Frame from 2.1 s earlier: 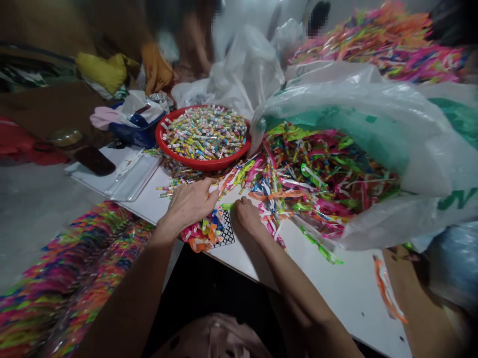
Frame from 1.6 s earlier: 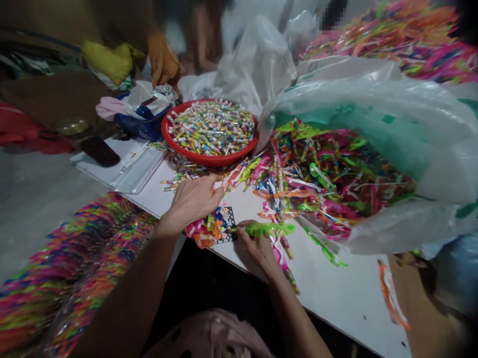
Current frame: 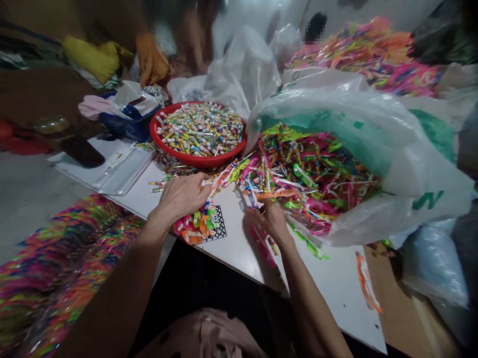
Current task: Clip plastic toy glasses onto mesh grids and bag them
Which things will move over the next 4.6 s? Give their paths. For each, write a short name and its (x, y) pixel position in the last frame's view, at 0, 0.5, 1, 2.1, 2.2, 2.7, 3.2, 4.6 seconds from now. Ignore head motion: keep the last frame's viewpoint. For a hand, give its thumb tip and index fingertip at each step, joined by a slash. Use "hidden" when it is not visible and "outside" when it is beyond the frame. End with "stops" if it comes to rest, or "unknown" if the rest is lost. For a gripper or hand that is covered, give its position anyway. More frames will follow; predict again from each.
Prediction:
blue and white toy glasses: (252, 197) (227, 221) hidden hidden hidden hidden hidden hidden
pink toy glasses: hidden hidden hidden hidden (245, 170) (231, 179) (254, 183) hidden
orange and white toy glasses: hidden hidden hidden (221, 168) (221, 168) (221, 168) hidden (238, 179)
left hand: (208, 183)/(207, 180) (208, 184)/(207, 180) (216, 186)/(214, 182) (213, 186)/(209, 189) (209, 186)/(207, 192) (210, 186)/(209, 187) (221, 184)/(217, 178) (215, 182)/(214, 180)
right hand: (255, 211)/(257, 204) (221, 237)/(219, 236) (280, 216)/(273, 214) (223, 211)/(219, 210) (223, 202)/(220, 202) (232, 204)/(230, 205) (233, 212)/(234, 207) (233, 210)/(234, 207)

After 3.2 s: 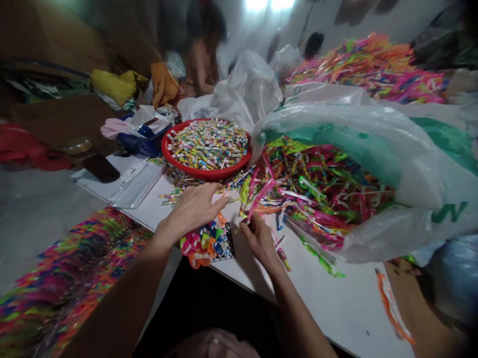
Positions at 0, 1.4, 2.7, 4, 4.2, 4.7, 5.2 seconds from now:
yellow-green toy glasses: (245, 191) (245, 191) (245, 191) (259, 220) (238, 226) hidden hidden
pink toy glasses: hidden hidden (235, 197) (235, 197) (235, 197) (237, 192) (262, 239)
left hand: (229, 198)/(224, 192) (223, 196)/(222, 193) (217, 200)/(220, 197) (219, 199)/(223, 200) (224, 198)/(222, 202) stops
right hand: (241, 225)/(242, 219) (240, 222)/(241, 219) (239, 224)/(237, 224) (236, 232)/(234, 234) (233, 235)/(229, 237) (243, 210)/(242, 207) (238, 239)/(236, 240)

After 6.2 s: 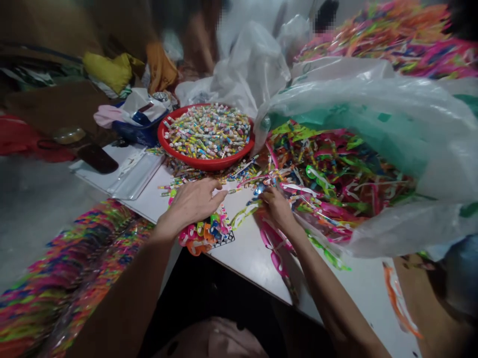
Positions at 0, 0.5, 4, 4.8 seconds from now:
black mesh grid filled with toy glasses: (208, 232) (206, 233) (253, 252) (253, 252)
clear plastic packing bag: hidden hidden (163, 106) (291, 165)
yellow-green toy glasses: (243, 214) (277, 208) hidden hidden
left hand: (225, 190)/(220, 191) (225, 191)/(220, 191) (145, 67)/(148, 55) (262, 120)/(252, 122)
right hand: (262, 203)/(257, 199) (254, 230)/(252, 228) (285, 207)/(284, 200) (351, 165)/(325, 191)

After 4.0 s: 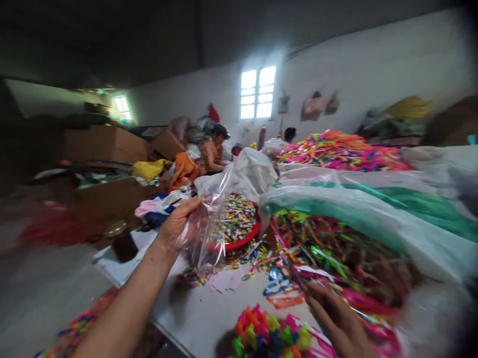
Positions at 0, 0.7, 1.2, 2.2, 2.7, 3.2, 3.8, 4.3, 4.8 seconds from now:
clear plastic packing bag: (208, 221) (296, 258) (304, 286) outside outside hidden hidden (415, 314) (370, 337)
left hand: (201, 202)/(206, 199) (268, 225)/(261, 223) (306, 244)/(299, 238) outside (362, 262)/(354, 268) (409, 281)/(385, 279) outside (317, 247)/(300, 246) (347, 260)/(323, 266)
right hand: (304, 301)/(302, 291) (339, 258)/(332, 281) (303, 255)/(310, 278) unknown

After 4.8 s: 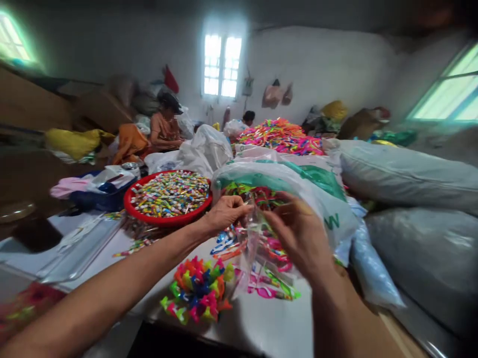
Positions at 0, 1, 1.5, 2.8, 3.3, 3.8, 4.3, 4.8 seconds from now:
black mesh grid filled with toy glasses: (198, 290) (198, 290) (198, 290) (201, 331) (208, 345) (213, 354) (210, 339) (211, 349)
clear plastic packing bag: (258, 249) (290, 276) (251, 242) (202, 268) (205, 263) (209, 277) (203, 286) (205, 311)
left hand: (255, 207)/(242, 214) (290, 262)/(289, 252) (224, 217)/(229, 219) (188, 290)/(193, 286) (182, 281)/(189, 280) (192, 328)/(199, 306) (191, 309)/(192, 296) (170, 338)/(170, 343)

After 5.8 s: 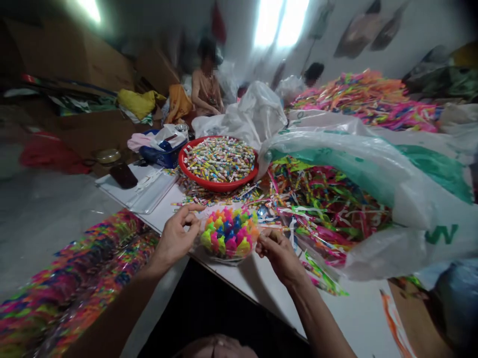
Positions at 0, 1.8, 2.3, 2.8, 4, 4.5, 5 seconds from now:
black mesh grid filled with toy glasses: (229, 234) hidden hidden (222, 252) (210, 245) (207, 245) outside
clear plastic packing bag: (227, 237) hidden hidden (223, 260) (220, 233) (227, 233) (52, 352)
right hand: (259, 238)/(261, 242) (226, 214)/(226, 218) unknown

